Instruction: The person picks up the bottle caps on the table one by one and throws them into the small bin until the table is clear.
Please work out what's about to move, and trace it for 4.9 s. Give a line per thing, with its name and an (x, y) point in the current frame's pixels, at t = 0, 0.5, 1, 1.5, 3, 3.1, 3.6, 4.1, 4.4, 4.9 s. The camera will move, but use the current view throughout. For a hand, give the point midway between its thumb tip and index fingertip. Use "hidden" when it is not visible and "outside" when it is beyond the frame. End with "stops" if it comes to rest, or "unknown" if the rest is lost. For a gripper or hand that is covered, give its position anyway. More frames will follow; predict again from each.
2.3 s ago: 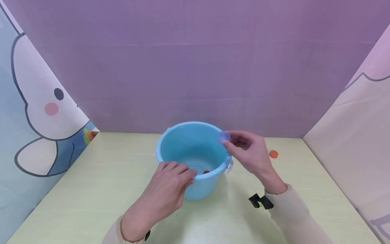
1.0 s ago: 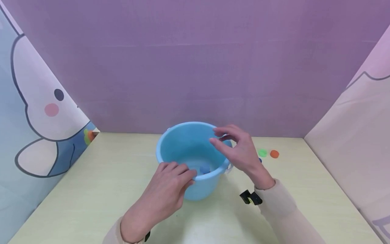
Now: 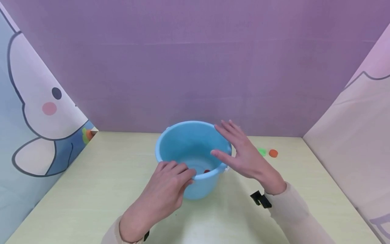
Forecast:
right hand: (213, 140) (219, 143) (230, 147) (237, 152) (251, 152) (252, 152) (257, 149) (258, 152) stops

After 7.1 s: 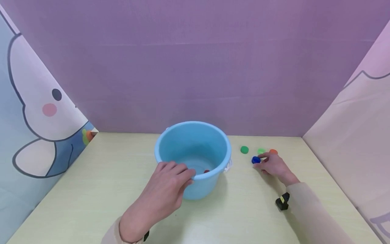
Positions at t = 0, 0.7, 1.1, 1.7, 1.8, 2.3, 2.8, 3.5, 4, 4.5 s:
dark blue bottle cap: (256, 160) (254, 161) (253, 158) (253, 153) (252, 153) (249, 150) (246, 149) (241, 146) (240, 144) (235, 142)
right hand: (256, 162) (255, 164) (254, 160) (253, 154) (253, 153) (250, 152) (246, 150) (242, 147) (241, 146) (236, 144)

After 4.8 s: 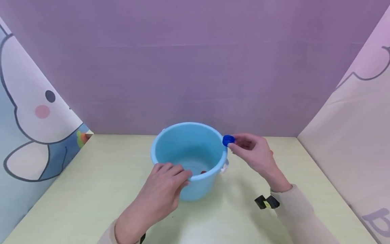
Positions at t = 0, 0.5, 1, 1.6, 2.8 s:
dark blue bottle cap: (229, 140) (222, 138) (213, 136) (208, 135) hidden
right hand: (229, 143) (223, 140) (215, 138) (209, 137) (205, 134)

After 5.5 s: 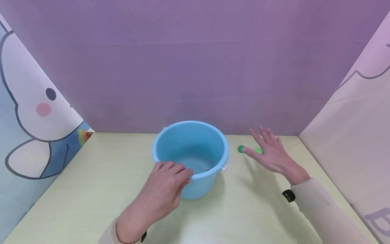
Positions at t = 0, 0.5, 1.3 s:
right hand: (247, 140) (252, 141) (260, 142)

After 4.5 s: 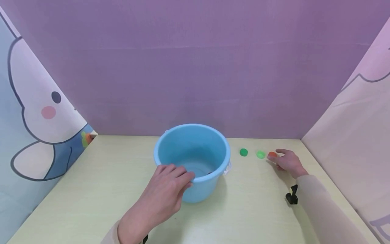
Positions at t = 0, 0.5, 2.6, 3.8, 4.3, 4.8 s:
orange bottle cap: (272, 155) (273, 155) (267, 150) (258, 143) (255, 142) (251, 140)
right hand: (272, 154) (272, 156) (267, 151) (257, 144) (254, 143) (250, 142)

